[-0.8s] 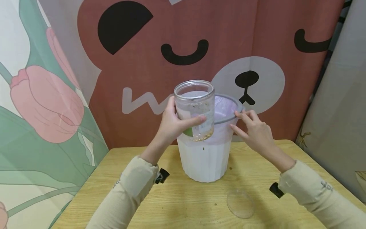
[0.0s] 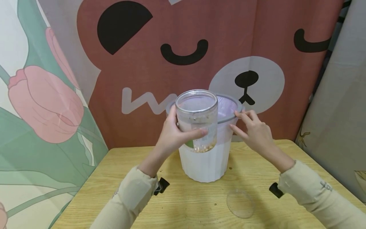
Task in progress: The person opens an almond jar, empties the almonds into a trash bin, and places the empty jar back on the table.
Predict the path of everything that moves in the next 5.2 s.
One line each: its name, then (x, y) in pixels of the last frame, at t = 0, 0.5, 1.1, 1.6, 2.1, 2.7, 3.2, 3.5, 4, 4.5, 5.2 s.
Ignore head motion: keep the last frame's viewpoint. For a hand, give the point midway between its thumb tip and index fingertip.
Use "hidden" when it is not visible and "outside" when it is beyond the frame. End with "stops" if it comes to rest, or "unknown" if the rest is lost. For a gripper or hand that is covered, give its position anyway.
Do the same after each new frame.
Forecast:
clear plastic almond jar: (198, 121) (199, 130) (200, 139) (202, 146) (203, 154) (204, 162) (206, 170) (206, 173) (208, 181) (209, 186) (209, 190)
left hand: (198, 117) (200, 126) (202, 135) (204, 142) (205, 151) (206, 160) (208, 169) (209, 173) (210, 181) (211, 186) (211, 189)

